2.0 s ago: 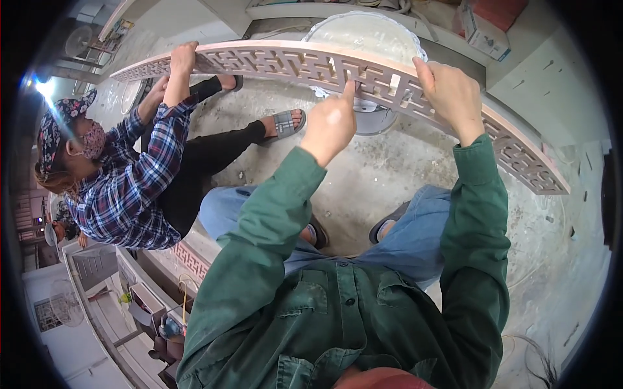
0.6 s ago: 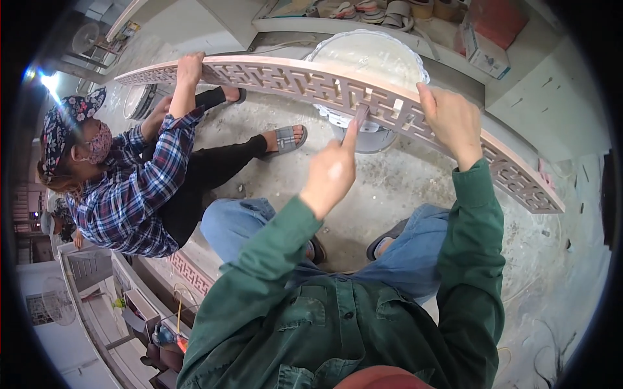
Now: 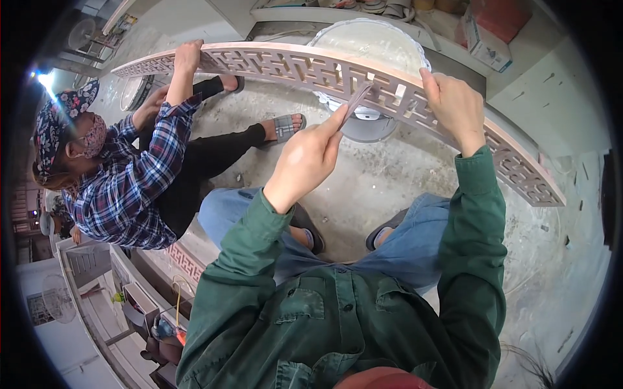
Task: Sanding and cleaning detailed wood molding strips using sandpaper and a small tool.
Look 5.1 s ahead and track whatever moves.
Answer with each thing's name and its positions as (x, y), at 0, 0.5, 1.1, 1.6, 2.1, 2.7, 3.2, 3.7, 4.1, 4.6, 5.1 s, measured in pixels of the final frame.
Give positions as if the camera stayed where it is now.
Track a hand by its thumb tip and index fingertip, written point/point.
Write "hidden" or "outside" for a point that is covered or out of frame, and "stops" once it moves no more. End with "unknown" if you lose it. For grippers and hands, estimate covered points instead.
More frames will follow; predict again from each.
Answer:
sandpaper-wrapped sanding stick: (356, 100) (377, 88) (377, 90) (373, 91) (370, 82) (376, 91) (375, 89) (375, 91) (375, 90) (372, 95) (369, 94)
left hand: (338, 137)/(345, 107) (359, 119)/(369, 87) (357, 126)/(367, 93) (353, 126)/(366, 93) (353, 111)/(363, 82) (357, 125)/(367, 95) (353, 125)/(362, 92) (356, 128)/(365, 93) (356, 126)/(364, 93) (349, 137)/(362, 101) (350, 138)/(359, 97)

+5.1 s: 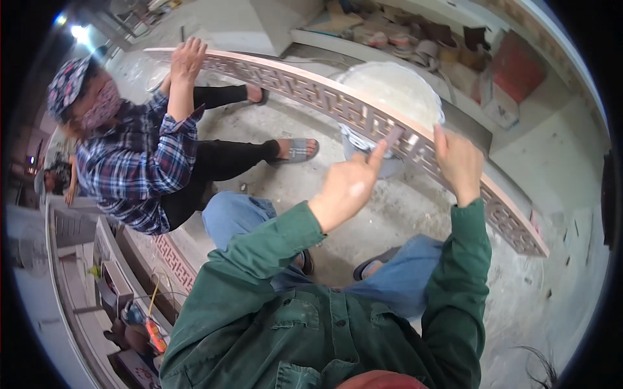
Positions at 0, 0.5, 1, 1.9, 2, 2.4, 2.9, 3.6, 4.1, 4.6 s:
sandpaper-wrapped sanding stick: (391, 138) (396, 140) (398, 142) (400, 144) (393, 142) (397, 142) (389, 144) (379, 138) (379, 127) (378, 123)
left hand: (365, 174)/(382, 139) (381, 171)/(387, 138) (379, 176)/(387, 142) (382, 172)/(393, 137) (370, 174)/(386, 139) (370, 171)/(388, 142) (361, 175)/(377, 150) (355, 169)/(371, 141) (356, 155)/(371, 127) (357, 152)/(370, 124)

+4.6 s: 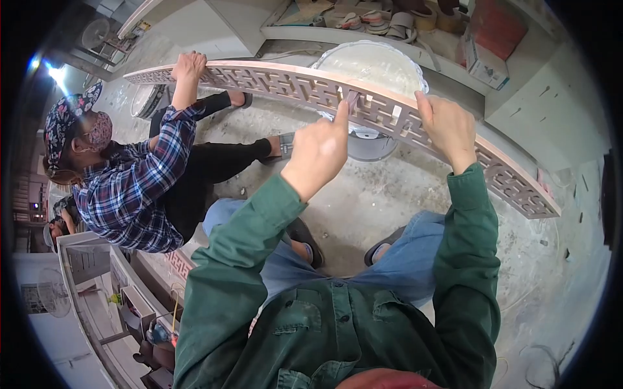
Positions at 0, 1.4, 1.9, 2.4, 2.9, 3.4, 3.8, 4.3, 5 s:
sandpaper-wrapped sanding stick: (350, 101) (353, 98) (353, 98) (358, 120) (355, 143) (364, 137) (345, 131) (351, 129) (348, 124)
left hand: (335, 134)/(342, 104) (343, 129)/(347, 100) (344, 131)/(345, 103) (344, 165)/(349, 136) (353, 164)/(352, 139) (360, 154)/(366, 135) (343, 149)/(347, 132) (348, 148)/(352, 132) (349, 134)/(358, 141)

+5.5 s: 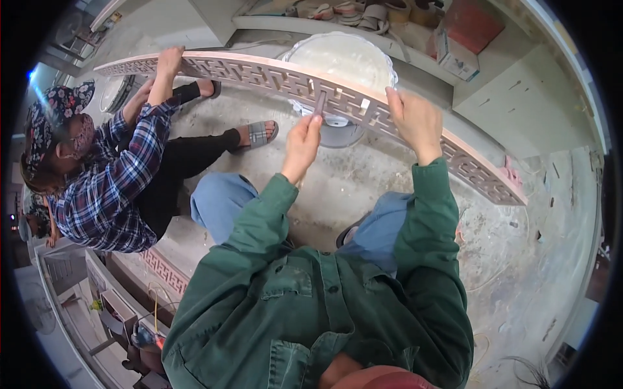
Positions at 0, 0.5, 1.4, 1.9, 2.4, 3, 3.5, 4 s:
left hand: (317, 120)/(326, 127) (318, 117)/(318, 123) (321, 110)/(319, 119) (325, 118)/(321, 125) (319, 108)/(314, 116) (311, 122)/(311, 127) (314, 118)/(323, 124) (314, 118)/(326, 124)

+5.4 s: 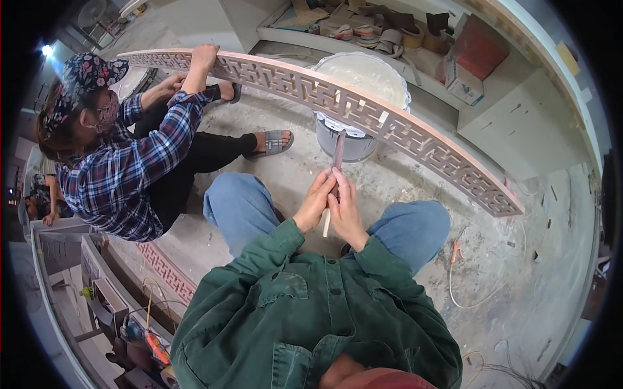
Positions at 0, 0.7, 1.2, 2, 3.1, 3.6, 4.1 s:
sandpaper-wrapped sanding stick: (337, 163) (316, 185) (316, 204) (323, 208) (324, 161) (325, 166) (320, 163)
left hand: (332, 178)/(338, 172) (320, 191)/(327, 194) (305, 196)/(283, 160) (303, 198)/(303, 191) (308, 152)/(312, 146) (308, 156)/(311, 153) (303, 148)/(306, 150)
right hand: (333, 197)/(337, 173) (337, 211)/(338, 190) (345, 217)/(338, 206) (354, 217)/(347, 204) (349, 163)/(341, 151) (346, 166)/(338, 155) (341, 169)/(329, 156)

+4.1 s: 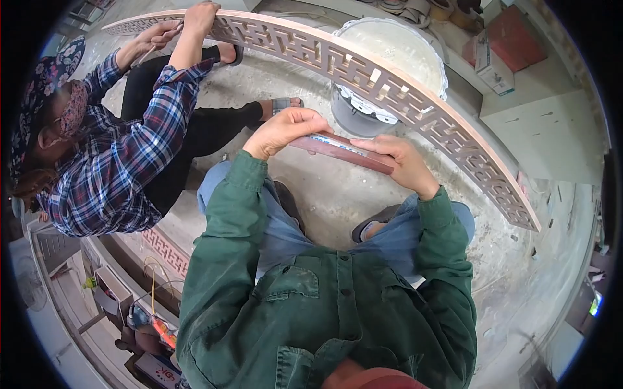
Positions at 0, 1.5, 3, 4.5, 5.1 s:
sandpaper-wrapped sanding stick: (346, 152) (343, 128) (347, 128) (367, 139) (366, 135)
left hand: (326, 132)/(329, 134) (353, 126)/(352, 124) (347, 122)/(348, 121) (362, 160)/(367, 136) (356, 156)/(362, 131)
right hand: (371, 161)/(357, 144) (362, 140)/(367, 139) (354, 144)/(360, 140) (371, 128)/(370, 132) (379, 128)/(379, 131)

